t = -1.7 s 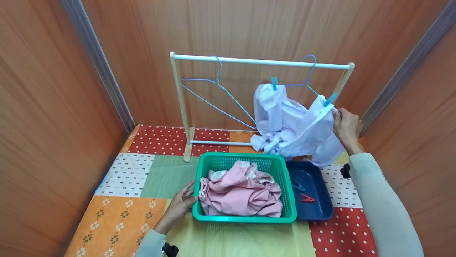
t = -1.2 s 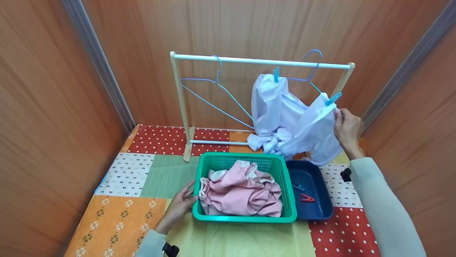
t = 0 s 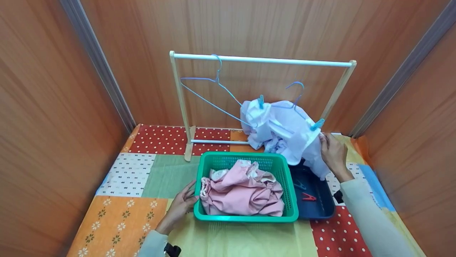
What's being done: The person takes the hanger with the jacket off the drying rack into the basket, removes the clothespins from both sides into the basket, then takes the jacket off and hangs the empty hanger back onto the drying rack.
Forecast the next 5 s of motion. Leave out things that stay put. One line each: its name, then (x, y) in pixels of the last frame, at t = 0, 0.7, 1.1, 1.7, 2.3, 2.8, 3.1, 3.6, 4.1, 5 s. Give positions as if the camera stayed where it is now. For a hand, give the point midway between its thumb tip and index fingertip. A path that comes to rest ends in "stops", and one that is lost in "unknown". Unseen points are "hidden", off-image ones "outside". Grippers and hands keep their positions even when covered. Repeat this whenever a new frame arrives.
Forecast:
white jacket: (284, 132) (279, 135) (276, 137) (267, 136) (252, 137) (244, 142) (241, 144) (242, 142) (239, 154) (241, 158)
blue wire hanger: (292, 111) (281, 127) (275, 132) (265, 138) (254, 140) (254, 137) (253, 137) (257, 133) (251, 146) (248, 156)
teal clothespin: (317, 125) (307, 136) (302, 142) (294, 144) (284, 146) (284, 144) (284, 145) (292, 141) (282, 150) (276, 159)
teal clothespin: (261, 102) (251, 121) (247, 128) (238, 134) (223, 136) (216, 133) (212, 135) (213, 130) (209, 148) (212, 158)
right hand: (318, 136) (309, 146) (306, 151) (299, 154) (289, 155) (288, 155) (288, 156) (292, 152) (284, 160) (278, 168)

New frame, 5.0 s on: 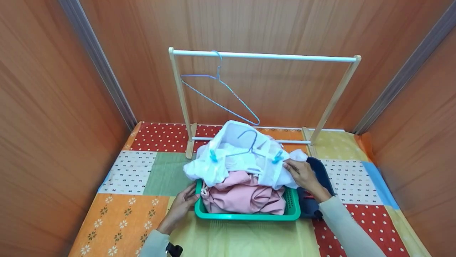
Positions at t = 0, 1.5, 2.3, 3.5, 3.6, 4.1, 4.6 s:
left hand: (195, 188) (204, 173) (201, 165) stops
right hand: (280, 166) (277, 171) (277, 172) (275, 155) (273, 155) (273, 157) (274, 159)

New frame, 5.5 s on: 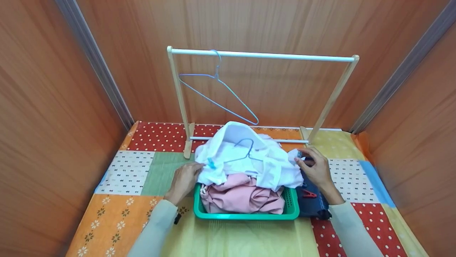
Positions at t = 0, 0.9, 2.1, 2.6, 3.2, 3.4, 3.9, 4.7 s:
teal clothespin: (300, 160) (309, 176) (302, 191) stops
right hand: (293, 154) (302, 173) (291, 159) (257, 162) (219, 165) (211, 162) (202, 160) (204, 162)

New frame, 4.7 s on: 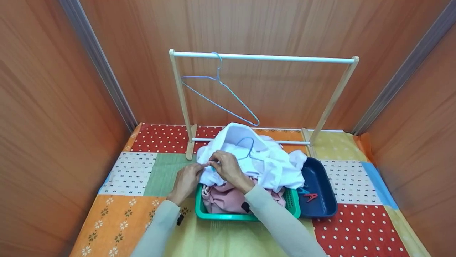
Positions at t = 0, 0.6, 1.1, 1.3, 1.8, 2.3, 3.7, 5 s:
teal clothespin: (212, 167) (213, 164) (225, 162) (232, 163) (255, 168) (283, 168) (313, 184) (314, 187)
right hand: (205, 163) (207, 160) (216, 162) (223, 164) (249, 167) (278, 167) (310, 177) (264, 163)

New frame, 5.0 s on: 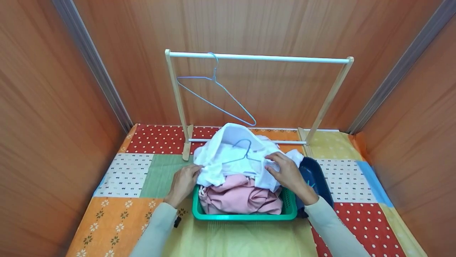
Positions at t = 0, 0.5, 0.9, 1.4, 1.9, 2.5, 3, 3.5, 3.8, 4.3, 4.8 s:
right hand: (261, 163) (256, 163) (266, 165) (277, 167) (285, 167) (293, 168) (294, 175) (298, 170) (293, 165) (283, 168) (285, 168)

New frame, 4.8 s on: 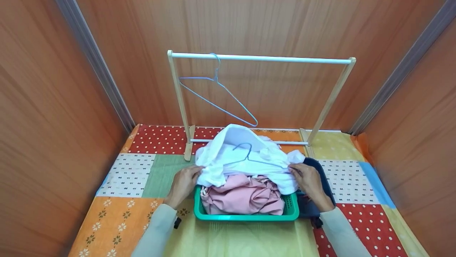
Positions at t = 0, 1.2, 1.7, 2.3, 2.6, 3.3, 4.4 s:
blue wire hanger: (247, 163) (266, 162) (276, 160) (287, 154) (296, 149) (309, 141) (303, 116)
right hand: (287, 168) (311, 163) (322, 162) (334, 158) (342, 157) (357, 157) (350, 134)

